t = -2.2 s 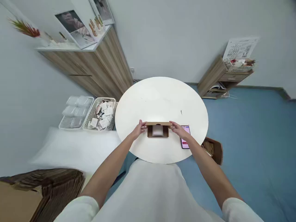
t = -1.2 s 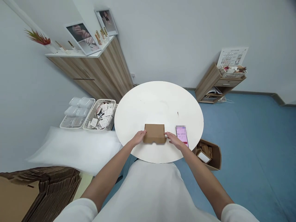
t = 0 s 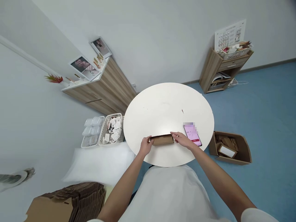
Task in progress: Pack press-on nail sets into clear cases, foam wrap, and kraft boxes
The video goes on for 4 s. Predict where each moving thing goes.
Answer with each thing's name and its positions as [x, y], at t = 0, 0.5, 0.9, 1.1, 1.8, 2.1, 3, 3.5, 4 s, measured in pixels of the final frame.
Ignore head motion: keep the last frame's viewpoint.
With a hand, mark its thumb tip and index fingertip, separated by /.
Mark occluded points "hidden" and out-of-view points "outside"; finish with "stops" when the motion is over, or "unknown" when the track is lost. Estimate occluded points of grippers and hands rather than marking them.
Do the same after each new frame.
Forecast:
small kraft cardboard box: [162, 140] [161, 139] [160, 140] [160, 139] [160, 140] [161, 140] [163, 143] [162, 142] [182, 139]
left hand: [153, 140]/[151, 136] [152, 146]/[151, 136] [150, 144]/[149, 134] [150, 143]/[150, 134] [150, 142]/[149, 139] [151, 143]/[151, 139] [159, 150]/[154, 142] [154, 147]/[154, 140] [174, 145]/[170, 134]
right hand: [172, 135]/[170, 132] [171, 132]/[168, 131] [171, 133]/[168, 134] [170, 133]/[168, 133] [172, 140]/[170, 135] [172, 138]/[171, 134] [172, 147]/[174, 142] [171, 144]/[172, 141] [195, 145]/[195, 138]

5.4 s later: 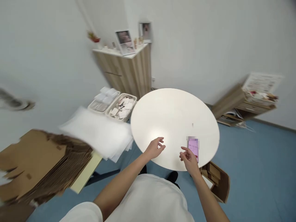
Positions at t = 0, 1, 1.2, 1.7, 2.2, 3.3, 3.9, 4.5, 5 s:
white card of press-on nails: [114, 112] [114, 112] [114, 112] [116, 113] [115, 112] [167, 139] [168, 136] stops
left hand: [165, 146]/[165, 139] [113, 118]/[112, 116] [114, 116]/[113, 112] [115, 117]/[114, 108] [115, 116]/[113, 106] [163, 145]/[165, 132] [167, 140]/[168, 133] [162, 132]/[166, 134] [163, 132]/[167, 134]
right hand: [181, 153]/[181, 148] [122, 118]/[120, 116] [119, 115]/[116, 113] [119, 116]/[117, 114] [120, 115]/[117, 110] [170, 147]/[172, 136] [169, 142]/[170, 139] [167, 145]/[173, 132] [169, 145]/[173, 133]

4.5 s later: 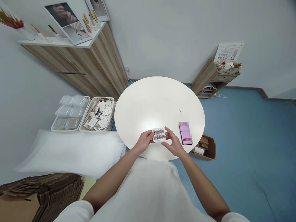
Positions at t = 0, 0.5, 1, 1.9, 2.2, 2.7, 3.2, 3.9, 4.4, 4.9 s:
white card of press-on nails: [159, 134] [160, 135] [163, 135] [157, 137] [144, 131] [125, 123] [125, 120] [124, 120] stops
left hand: [155, 132]/[159, 132] [156, 132]/[160, 131] [160, 138]/[156, 125] [155, 145]/[152, 131] [140, 138]/[139, 125] [122, 128]/[121, 118] [121, 124]/[121, 116] stops
right hand: [163, 143]/[165, 127] [165, 142]/[165, 128] [168, 143]/[168, 129] [163, 143]/[161, 130] [150, 137]/[148, 125] [128, 127]/[128, 117] [128, 124]/[127, 116] [126, 124]/[129, 116] [124, 123]/[127, 115] [122, 123]/[127, 116]

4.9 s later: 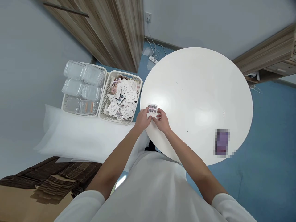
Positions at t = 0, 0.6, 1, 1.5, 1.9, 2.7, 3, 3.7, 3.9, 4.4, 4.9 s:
clear hinged plastic case: [87, 107] [87, 107] [87, 107] [87, 107] [89, 107] [110, 117] [166, 140] [212, 160] [213, 164] [210, 158] [212, 163]
left hand: [150, 117]/[150, 108] [157, 143]/[157, 136] [135, 153]/[132, 145] [68, 124]/[79, 118] [69, 110]/[79, 108] [99, 123]/[96, 118] [161, 147]/[155, 136] [219, 168]/[213, 157] [222, 173]/[215, 165] [214, 183]/[208, 154] [211, 181]/[216, 160]
right hand: [153, 118]/[158, 109] [168, 147]/[165, 143] [150, 145]/[148, 142] [101, 122]/[97, 115] [87, 110]/[88, 102] [117, 125]/[120, 114] [181, 150]/[177, 140] [229, 166]/[221, 157] [228, 167]/[221, 153] [231, 168]/[225, 157] [225, 182]/[227, 162]

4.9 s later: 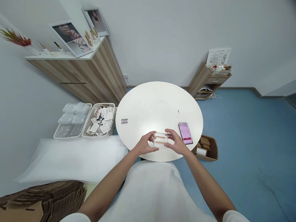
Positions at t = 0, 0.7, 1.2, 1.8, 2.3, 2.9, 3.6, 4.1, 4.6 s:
clear hinged plastic case: [161, 139] [161, 139] [160, 138] [162, 139] [163, 137] [164, 136] [162, 132] stops
left hand: [158, 150]/[158, 133] [161, 148]/[156, 132] [161, 147]/[156, 131] [163, 148]/[160, 131] [157, 139]/[158, 135] [159, 141]/[159, 139] [159, 138]/[158, 135] stops
right hand: [165, 145]/[165, 132] [165, 147]/[163, 136] [165, 146]/[163, 135] [164, 146]/[163, 135] [165, 145]/[164, 134] [168, 126]/[166, 125] [167, 140]/[164, 137] [166, 138]/[165, 133] [165, 140]/[166, 133]

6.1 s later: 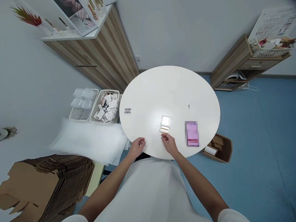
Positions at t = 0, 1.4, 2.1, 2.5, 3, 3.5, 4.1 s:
white card of press-on nails: [128, 111] [129, 112] [128, 112] [128, 113] [130, 116] [154, 136] [165, 133]
left hand: [145, 142]/[145, 140] [126, 116]/[127, 109] [126, 117]/[126, 109] [125, 116]/[126, 109] [128, 122]/[128, 111] [149, 143]/[152, 130] [161, 138]/[163, 128]
right hand: [163, 137]/[161, 136] [131, 116]/[132, 108] [130, 117]/[132, 110] [131, 117]/[131, 108] [133, 122]/[135, 111] [155, 143]/[158, 131] [166, 139]/[169, 129]

